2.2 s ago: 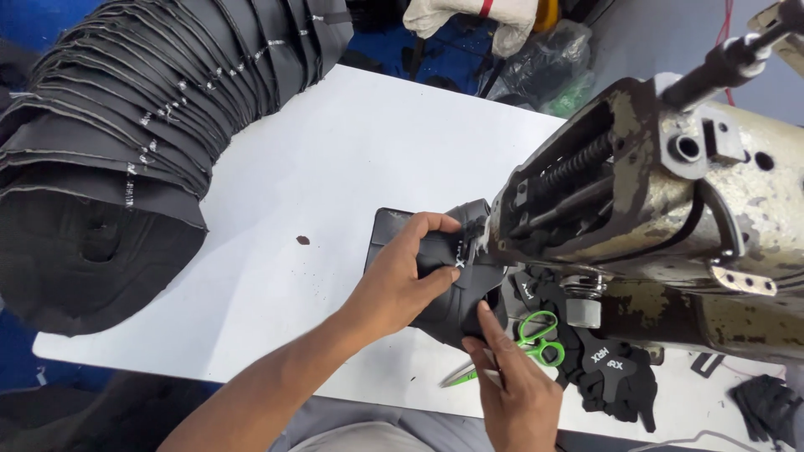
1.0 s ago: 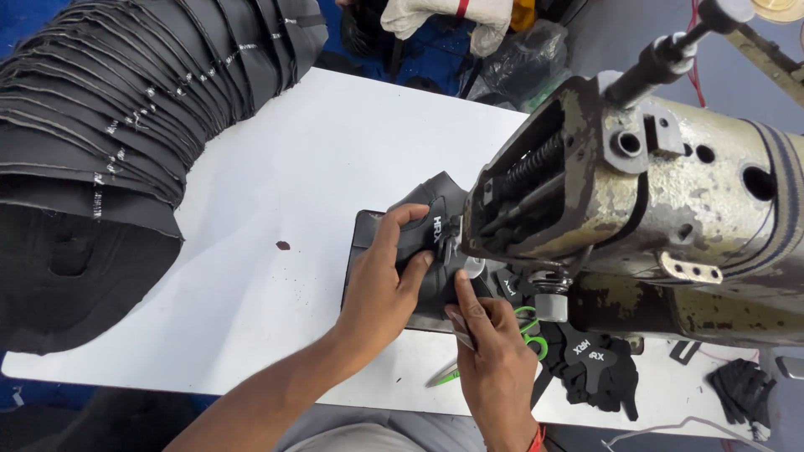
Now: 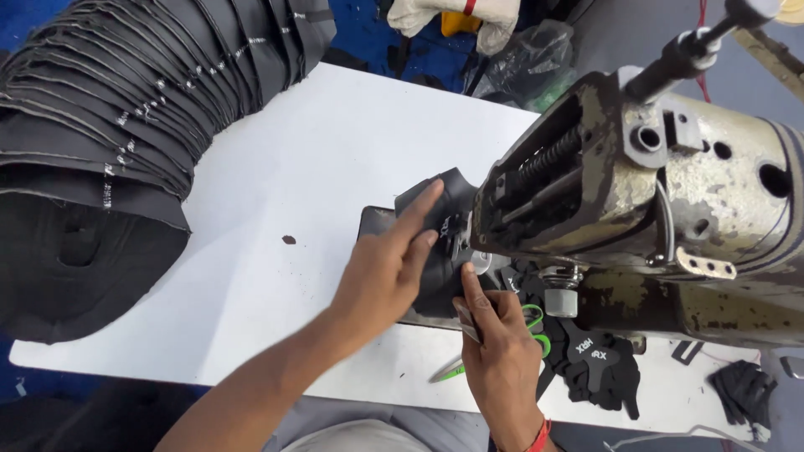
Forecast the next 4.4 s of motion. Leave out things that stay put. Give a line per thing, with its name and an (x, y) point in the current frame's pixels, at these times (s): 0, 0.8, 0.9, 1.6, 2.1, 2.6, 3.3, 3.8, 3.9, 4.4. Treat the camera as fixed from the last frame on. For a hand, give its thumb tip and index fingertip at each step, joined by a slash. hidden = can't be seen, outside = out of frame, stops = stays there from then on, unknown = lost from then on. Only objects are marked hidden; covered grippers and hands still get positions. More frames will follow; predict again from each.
black shoe upper with HRX heel patch: (437, 249) (437, 248) (435, 246) (419, 283) (420, 284) (428, 275) (428, 269) (431, 267) (432, 266) (439, 251)
small green-handled thread snips: (467, 321) (475, 324) (482, 322) (481, 338) (480, 337) (475, 341) hidden hidden hidden hidden
left hand: (431, 238)/(434, 184) (421, 240)/(422, 190) (411, 216)/(413, 181) (389, 280)/(404, 235) (383, 278)/(387, 273) (420, 281)/(410, 231) (420, 284)/(401, 230) (425, 293)/(414, 263) (427, 291)/(416, 261) (432, 274)/(415, 239)
right hand: (465, 316)/(466, 270) (473, 314)/(470, 268) (477, 315)/(471, 270) (455, 326)/(461, 286) (459, 323)/(459, 285) (470, 318)/(459, 280) (484, 299)/(465, 264) (489, 295)/(470, 265) (491, 291)/(472, 263) (494, 283)/(475, 255)

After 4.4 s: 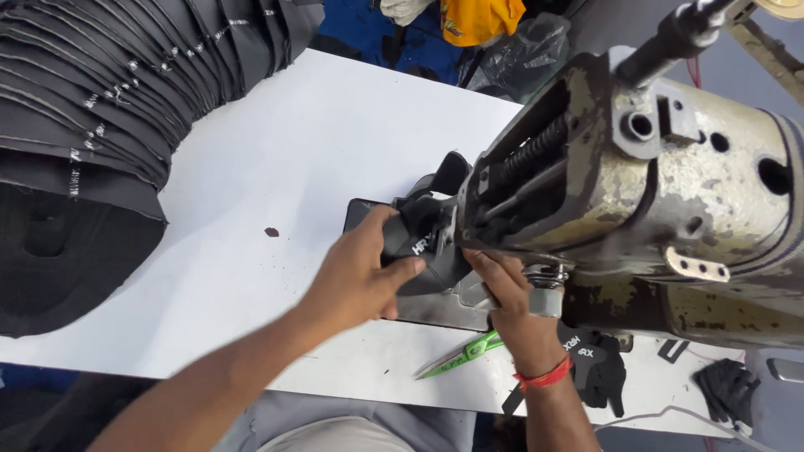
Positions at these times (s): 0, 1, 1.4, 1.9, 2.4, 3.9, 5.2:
black shoe upper with HRX heel patch: (430, 241) (439, 195) (435, 207) (421, 193) stops
black shoe upper: (60, 249) (60, 249) (60, 249) (60, 249) (50, 250) (416, 388) (437, 369)
black HRX heel patch with strap: (588, 360) (588, 360) (588, 360) hidden hidden outside (445, 409)
left hand: (422, 264)/(405, 228) (446, 205)/(439, 177) (459, 169)/(441, 165) (274, 183)/(277, 163) (8, 290)/outside outside/(365, 428) (444, 396)/(433, 372)
right hand: (486, 275)/(467, 246) (475, 319)/(460, 280) (511, 331)/(510, 317) (528, 299)/(541, 306) (540, 306)/(572, 278) outside/(494, 445) (476, 391)/(497, 383)

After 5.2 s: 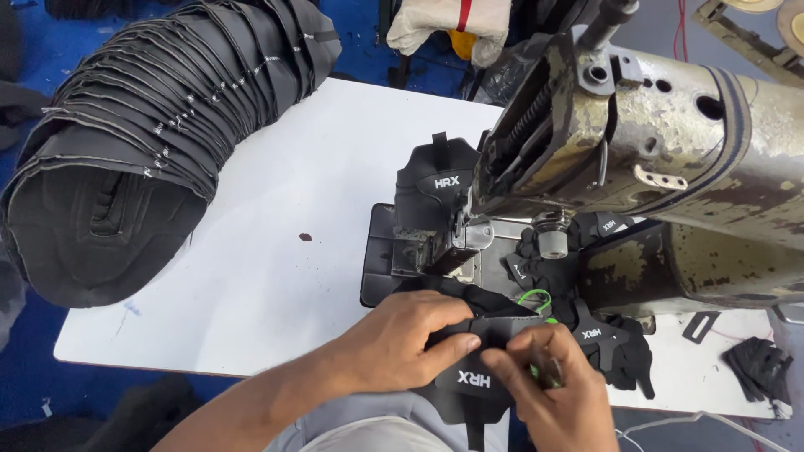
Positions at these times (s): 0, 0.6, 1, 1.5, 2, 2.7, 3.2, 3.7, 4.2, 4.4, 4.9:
black shoe upper: (465, 345) (465, 345) (467, 347) (461, 338) (455, 302) (454, 285) (452, 281) (456, 275) (446, 262) stops
black HRX heel patch with strap: (475, 374) (465, 357) (468, 357) (461, 341) (453, 300) (452, 279) (450, 273) (455, 266) (448, 246) (446, 238) (449, 244)
small green-handled thread snips: (543, 369) (550, 323) (546, 327) (533, 311) (521, 269) hidden hidden hidden hidden (507, 244) (508, 257)
left hand: (473, 346)/(462, 331) (466, 328)/(441, 331) (467, 328)/(451, 324) (459, 308)/(446, 307) (450, 268)/(438, 273) (450, 247)/(437, 255) (446, 242)/(444, 244) (445, 256)/(437, 245) (441, 233)/(446, 226) (436, 227)/(448, 217) (442, 240)/(431, 194)
right hand: (502, 360)/(521, 352) (503, 322)/(499, 307) (483, 340)/(511, 314) (474, 324)/(501, 293) (464, 286)/(496, 257) (473, 266)/(477, 253) (502, 267)/(481, 254) (480, 256)/(482, 238) (479, 252)/(484, 229) (474, 256)/(490, 234) (509, 266)/(485, 240)

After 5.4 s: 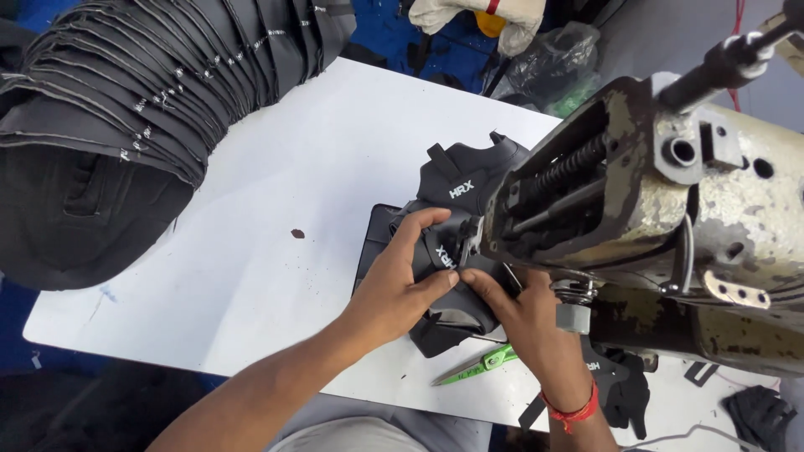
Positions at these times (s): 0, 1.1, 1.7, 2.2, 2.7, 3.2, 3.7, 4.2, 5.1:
black shoe upper: (437, 279) (444, 271) (444, 249) (446, 249) (435, 247) (439, 251) (426, 266) (431, 261) (426, 256)
black HRX heel patch with strap: (445, 256) (452, 232) (436, 234) (441, 229) (436, 232) (441, 232) (434, 244) stops
small green-handled thread snips: (511, 279) (514, 286) hidden hidden hidden hidden (503, 304) (507, 304) (513, 300)
left hand: (454, 276)/(445, 216) (455, 255)/(459, 197) (448, 252)/(437, 206) (452, 248)/(438, 202) (438, 270)/(417, 216) (447, 214)/(428, 214) (438, 252)/(433, 207) (440, 248)/(435, 208) (412, 196)/(400, 187)
right hand: (501, 291)/(484, 265) (488, 269)/(501, 271) (509, 256)/(491, 238) (502, 276)/(494, 262) (520, 248)/(518, 234) (530, 254)/(535, 241) (487, 289)/(489, 263) (491, 287)/(494, 261) (491, 293)/(501, 266)

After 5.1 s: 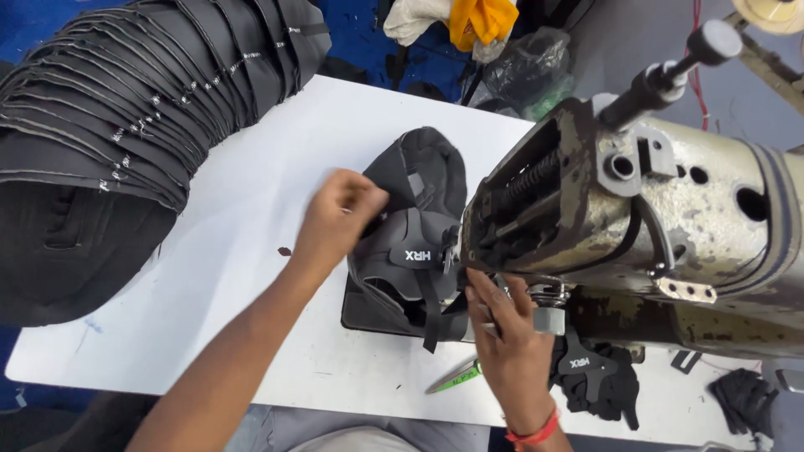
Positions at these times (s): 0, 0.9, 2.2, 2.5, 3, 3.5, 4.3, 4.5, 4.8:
black shoe upper with HRX heel patch: (417, 173) (370, 176) (394, 157) (380, 94) hidden hidden hidden hidden hidden
black shoe upper: (408, 270) (365, 312) (371, 324) (403, 307) (431, 313) stops
black HRX heel patch with strap: (418, 252) hidden hidden (415, 284) (439, 299) (426, 298) (433, 291) stops
small green-handled thread snips: (495, 308) (388, 255) hidden (523, 353) (533, 302) (491, 302) (502, 300) (499, 301) (508, 303)
left hand: (392, 212)/(381, 203) (337, 240)/(333, 229) (315, 228)/(293, 219) (384, 275)/(379, 207) (420, 329)/(433, 278) (417, 291)/(413, 280) (413, 299)/(418, 280) (424, 309)/(420, 281) (418, 298)/(417, 283)
right hand: (474, 302)/(481, 275) (384, 262)/(414, 266) (376, 272)/(411, 278) (492, 329)/(510, 320) (511, 292)/(503, 290) (455, 312)/(461, 298) (462, 295)/(479, 313) (459, 295)/(476, 313) (470, 287)/(481, 289)

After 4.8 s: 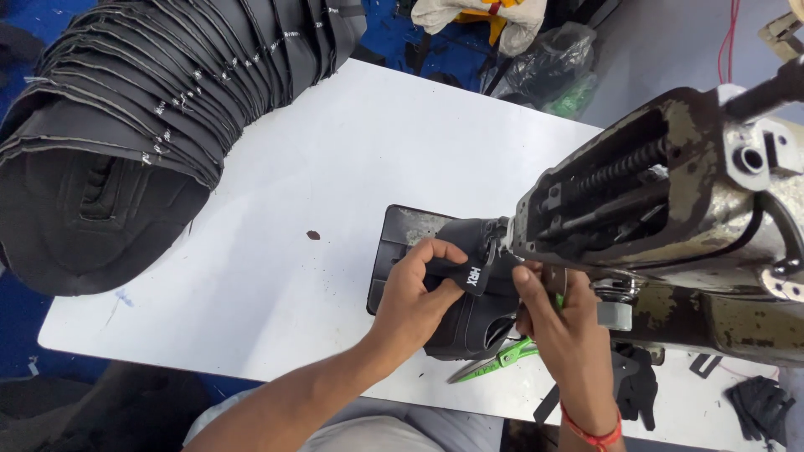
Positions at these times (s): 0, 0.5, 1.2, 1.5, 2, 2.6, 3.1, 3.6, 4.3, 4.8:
black shoe upper: (470, 294) (467, 295) (465, 288) (466, 287) (467, 287) (467, 287) (466, 284) (469, 275) (476, 263) (468, 266)
small green-handled thread snips: (555, 289) (548, 289) (544, 288) (574, 301) (563, 293) (572, 300) (556, 295) (557, 287) (559, 311) (511, 364)
left hand: (464, 280)/(462, 265) (461, 285)/(465, 269) (471, 273)/(474, 258) (475, 274)/(470, 255) (474, 273)/(470, 252) (474, 273)/(470, 251) (475, 272)/(469, 247) (477, 263)/(472, 240) (472, 260)/(470, 229) (473, 279)/(476, 234)
right hand: (518, 271)/(526, 274) (506, 282)/(504, 276) (500, 285)/(502, 276) (547, 284)/(531, 290) (520, 287)/(511, 275) (542, 273)/(539, 292) (512, 286)/(516, 267) (516, 278)/(508, 282) (520, 297)/(525, 270) (473, 341)/(502, 300)

